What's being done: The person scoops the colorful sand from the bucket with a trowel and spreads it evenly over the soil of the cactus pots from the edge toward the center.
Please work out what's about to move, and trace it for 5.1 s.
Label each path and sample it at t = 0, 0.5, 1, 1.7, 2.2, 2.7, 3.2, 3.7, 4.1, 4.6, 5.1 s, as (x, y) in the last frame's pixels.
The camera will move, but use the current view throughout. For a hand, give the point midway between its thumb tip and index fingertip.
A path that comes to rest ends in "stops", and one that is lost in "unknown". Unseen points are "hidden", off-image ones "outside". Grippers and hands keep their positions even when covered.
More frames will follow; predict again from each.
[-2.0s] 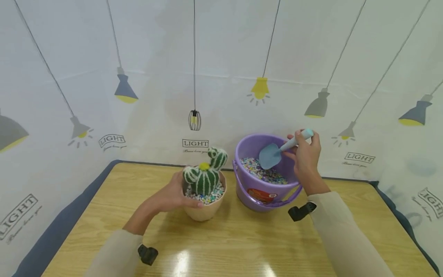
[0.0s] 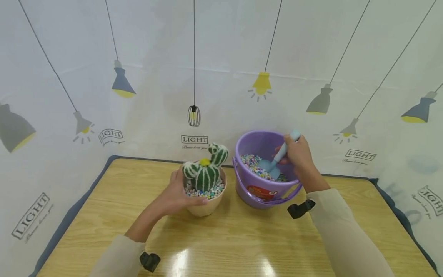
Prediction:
light blue plastic trowel: (276, 161) (274, 161) (274, 157) (278, 151) (281, 147) (285, 147) (288, 151) (289, 156) (287, 160) (286, 165) (282, 171)
right hand: (284, 136) (283, 138) (286, 138) (295, 134) (303, 133) (309, 134) (312, 138) (315, 142) (312, 146) (314, 150) (309, 158)

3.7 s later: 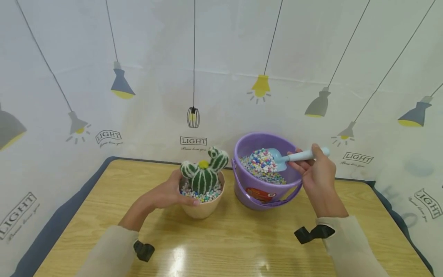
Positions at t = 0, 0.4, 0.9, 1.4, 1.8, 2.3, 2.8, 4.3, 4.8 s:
light blue plastic trowel: (287, 158) (286, 162) (285, 167) (281, 173) (277, 181) (272, 193) (266, 195) (255, 187) (255, 184)
left hand: (203, 184) (200, 184) (199, 181) (199, 181) (199, 180) (195, 180) (194, 181) (193, 184) unknown
right hand: (313, 144) (310, 148) (312, 152) (307, 160) (304, 166) (298, 178) (290, 180) (277, 171) (278, 167)

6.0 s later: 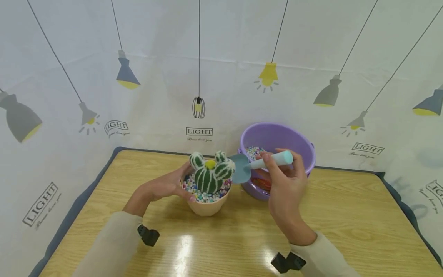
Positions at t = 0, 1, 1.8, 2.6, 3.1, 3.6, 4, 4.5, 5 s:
light blue plastic trowel: (253, 165) (291, 140) (288, 137) (288, 140) (285, 145) (283, 149) (283, 150) (280, 152) (280, 153)
right hand: (269, 152) (317, 125) (300, 118) (293, 124) (292, 128) (292, 129) (295, 128) (290, 130) (289, 130)

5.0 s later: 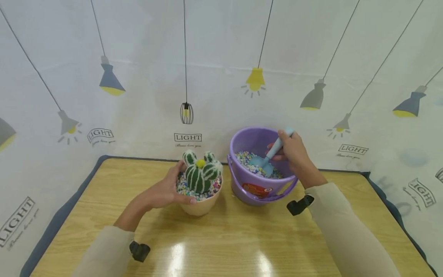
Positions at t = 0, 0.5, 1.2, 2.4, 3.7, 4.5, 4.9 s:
light blue plastic trowel: (269, 156) (268, 156) (268, 153) (269, 150) (272, 145) (267, 143) (261, 143)
right hand: (277, 134) (279, 134) (280, 134) (282, 132) (294, 129) (289, 127) (282, 128)

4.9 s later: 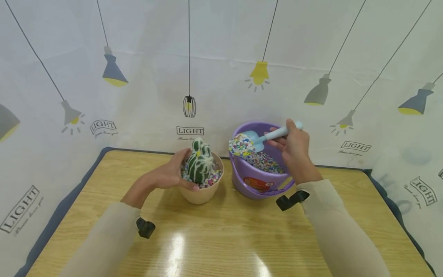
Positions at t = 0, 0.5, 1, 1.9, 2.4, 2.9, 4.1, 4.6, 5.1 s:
light blue plastic trowel: (264, 138) (256, 139) (253, 139) (250, 135) (249, 134) (248, 132) (245, 128) (246, 125) (265, 123)
right hand: (285, 123) (276, 123) (272, 120) (269, 114) (267, 112) (266, 110) (260, 105) (264, 102) (285, 102)

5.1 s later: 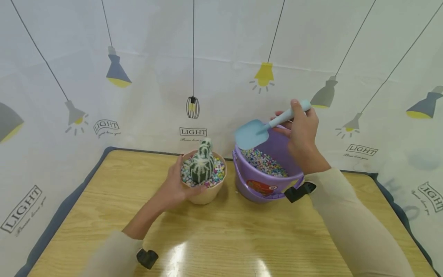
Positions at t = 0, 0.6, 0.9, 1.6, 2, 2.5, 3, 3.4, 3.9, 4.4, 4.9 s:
light blue plastic trowel: (269, 125) (275, 132) (278, 137) (277, 139) (274, 142) (272, 147) (272, 150) stops
right hand: (290, 104) (291, 113) (289, 117) (285, 121) (282, 124) (278, 126) (279, 127) (279, 126) (277, 129) (279, 130) (282, 130)

